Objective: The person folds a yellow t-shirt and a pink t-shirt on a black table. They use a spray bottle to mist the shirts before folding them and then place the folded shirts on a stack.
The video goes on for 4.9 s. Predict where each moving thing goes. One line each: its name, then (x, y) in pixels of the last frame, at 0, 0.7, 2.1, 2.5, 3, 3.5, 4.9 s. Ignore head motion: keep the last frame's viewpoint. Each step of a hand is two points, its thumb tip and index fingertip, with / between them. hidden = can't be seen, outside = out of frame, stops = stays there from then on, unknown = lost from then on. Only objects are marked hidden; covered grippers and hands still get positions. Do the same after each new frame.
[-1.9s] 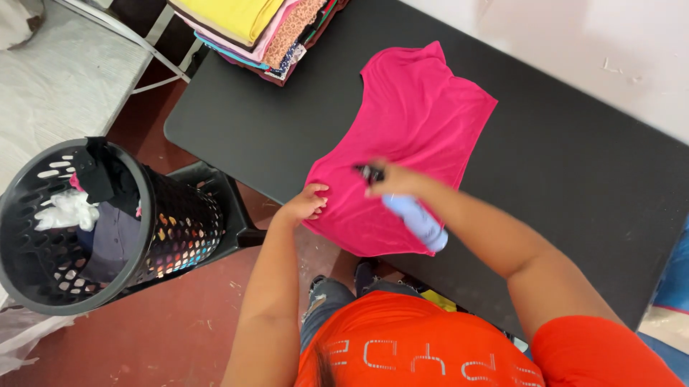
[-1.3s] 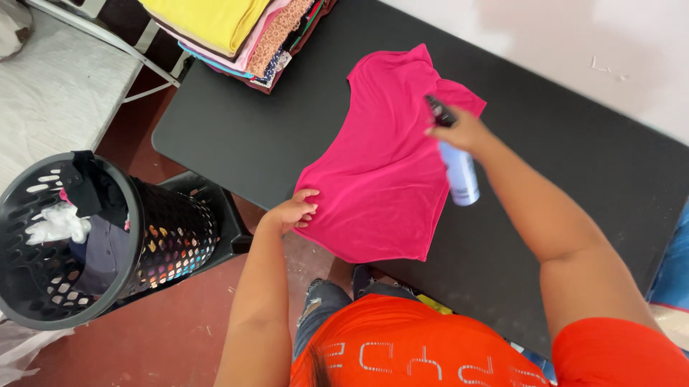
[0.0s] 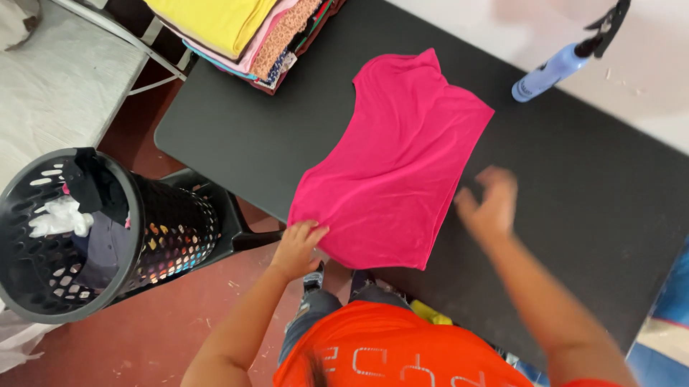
pink t-shirt: (390, 161) (385, 178) (394, 144) stops
blue spray bottle: (562, 65) (562, 65) (562, 65) (562, 65) (544, 54) (506, 162) (392, 274)
left hand: (317, 260)/(326, 227) (302, 229)/(305, 231) (324, 151)/(329, 144) (354, 179)/(342, 150) (319, 191)/(306, 165) (304, 186)/(293, 163) (301, 187)/(315, 182)
right hand: (461, 191)/(477, 179) (411, 264)/(409, 256) (420, 198)/(433, 188) (426, 178)/(452, 167) (564, 40)/(585, 31) (534, 157)/(571, 121) (387, 235)/(406, 233)

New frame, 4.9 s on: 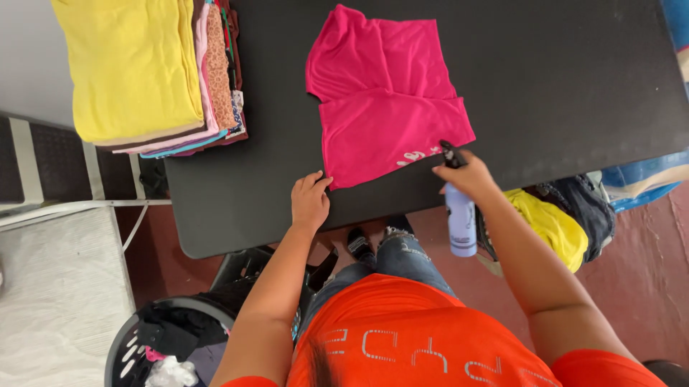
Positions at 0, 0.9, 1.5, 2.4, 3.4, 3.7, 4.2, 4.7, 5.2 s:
pink t-shirt: (384, 97) (381, 105) (382, 110) (388, 113) (371, 61) stops
blue spray bottle: (460, 206) outside outside outside outside outside outside outside (434, 96)
left hand: (324, 194)/(332, 180) (312, 64)/(303, 48) (315, 50)/(311, 49) (310, 105)/(305, 97) (371, 131)/(356, 99) (370, 105)/(350, 68) (362, 68)/(343, 30) (323, 124)/(305, 92) (326, 149)/(312, 118)
right hand: (429, 177)/(442, 164) outside (461, 17)/(480, 8) (458, 66)/(458, 63) (404, 102)/(415, 73) (398, 71)/(412, 42) (405, 27)/outside outside (418, 54)/(433, 41)

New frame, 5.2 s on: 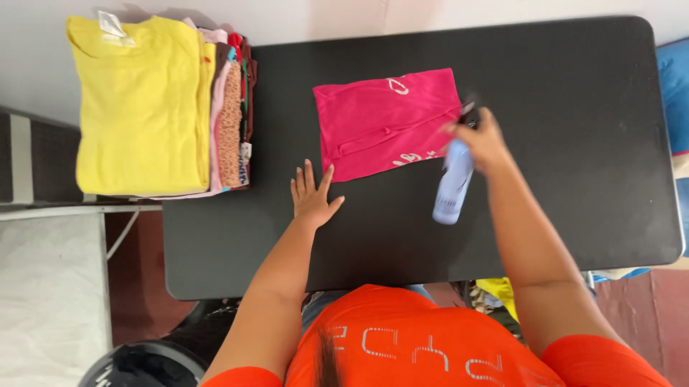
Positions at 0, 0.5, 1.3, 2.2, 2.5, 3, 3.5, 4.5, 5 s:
pink t-shirt: (388, 124) (388, 124) (388, 124) (388, 124) (388, 124) (385, 129) (382, 128) (353, 112) (361, 108)
blue spray bottle: (456, 170) (357, 215) (454, 201) (538, 20) (539, 21) (552, 11) stops
left hand: (340, 199)/(330, 167) (337, 204)/(328, 168) (336, 200)/(327, 170) (393, 171)/(374, 141) (390, 172)/(370, 141) (388, 162)/(369, 133) (358, 138)/(355, 125) (337, 128)/(311, 91) (343, 100)/(351, 77)
right hand: (445, 131)/(461, 118) (327, 184)/(333, 175) (445, 164)/(456, 157) outside (538, 12)/outside (431, 122)/(450, 117) (426, 105)/(432, 88) (349, 111)/(352, 83) (366, 110)/(375, 81)

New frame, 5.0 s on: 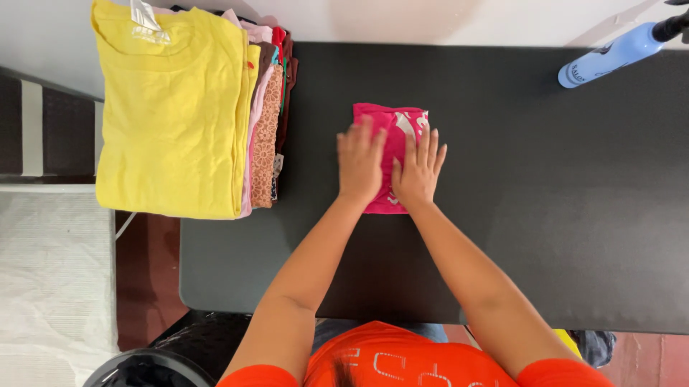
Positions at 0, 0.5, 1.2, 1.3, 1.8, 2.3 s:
pink t-shirt: (390, 158) (391, 162) (325, 215) (318, 233) (177, 218) (151, 242)
left hand: (372, 150)/(386, 128) (394, 168)/(392, 131) (295, 197)/(334, 190) (263, 216)/(309, 205) (133, 286)/(143, 262) (121, 286)/(73, 289)
right hand: (394, 161)/(409, 133) (401, 181)/(434, 157) (344, 217)/(351, 197) (353, 191)/(361, 166) (165, 133)/(170, 115) (167, 141)/(157, 130)

